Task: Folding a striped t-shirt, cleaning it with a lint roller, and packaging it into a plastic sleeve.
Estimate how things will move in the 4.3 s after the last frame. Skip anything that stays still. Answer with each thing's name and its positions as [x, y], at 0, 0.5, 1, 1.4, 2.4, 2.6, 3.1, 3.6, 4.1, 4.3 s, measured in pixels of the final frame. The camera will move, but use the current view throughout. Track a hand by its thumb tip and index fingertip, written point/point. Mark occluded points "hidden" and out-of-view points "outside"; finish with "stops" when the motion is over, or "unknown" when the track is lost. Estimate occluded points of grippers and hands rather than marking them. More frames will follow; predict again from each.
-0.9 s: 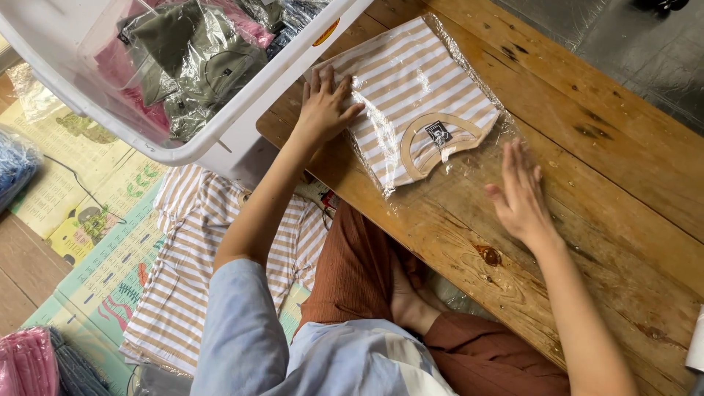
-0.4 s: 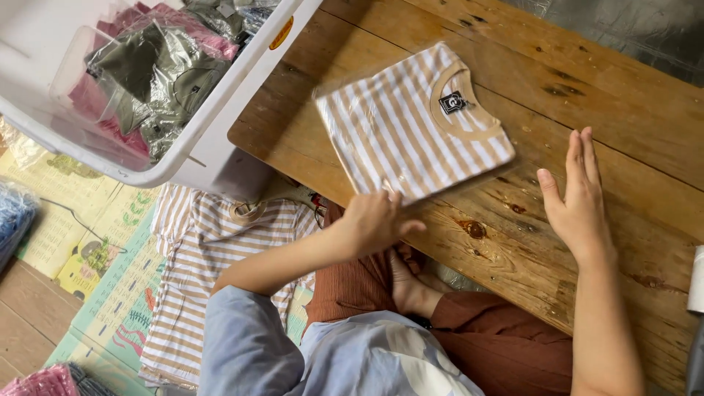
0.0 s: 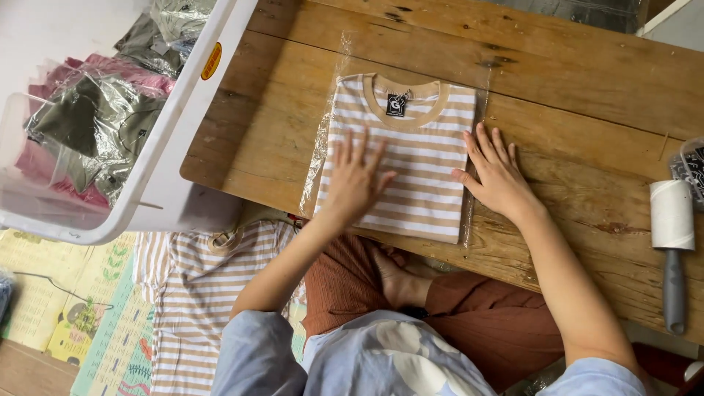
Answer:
beige striped t-shirt in clear plastic sleeve: [398, 157] [398, 158] [410, 161] [435, 178] [446, 196] [447, 196] [445, 196] [449, 196] [452, 200] [451, 202]
left hand: [399, 179]/[392, 143] [386, 179]/[359, 143] [371, 174]/[349, 141] [394, 190]/[370, 150] [382, 98]/[382, 88] [381, 101]/[393, 96] [398, 104]/[398, 80] [407, 112]/[399, 91] [405, 128]/[402, 97] [399, 130]/[400, 108]
right hand: [452, 170]/[466, 130] [467, 164]/[477, 129] [481, 164]/[491, 133] [513, 191]/[512, 157] [537, 125]/[548, 112] [534, 130]/[526, 116] [525, 145]/[528, 113] [522, 150]/[528, 113] [524, 155]/[531, 121] [525, 151]/[536, 136]

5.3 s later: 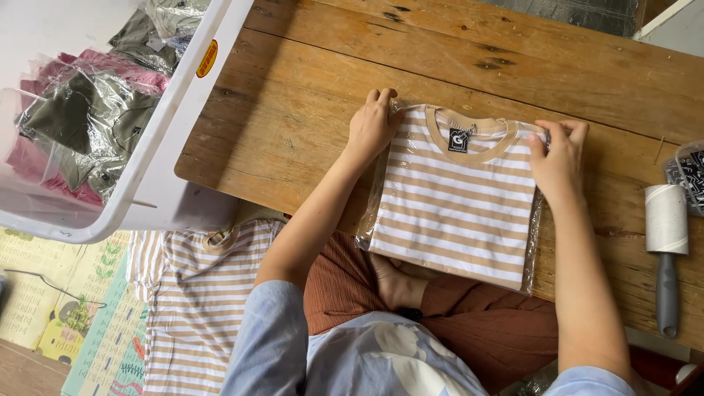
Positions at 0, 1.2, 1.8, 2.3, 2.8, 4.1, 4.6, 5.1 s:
beige striped t-shirt in clear plastic sleeve: [455, 194] [459, 194] [459, 197] [457, 197] [457, 201] [456, 209] [547, 323] outside
left hand: [398, 113]/[391, 93] [474, 140]/[434, 104] [473, 143]/[433, 108] [471, 145]/[433, 111] [469, 139]/[433, 108] [413, 190]/[385, 174] [498, 314]/[493, 301] outside
right hand: [538, 138]/[545, 122] [478, 144]/[520, 122] [476, 145]/[516, 127] [477, 146]/[516, 128] [492, 142]/[518, 127] [515, 232]/[534, 230] [573, 370]/[593, 373] outside

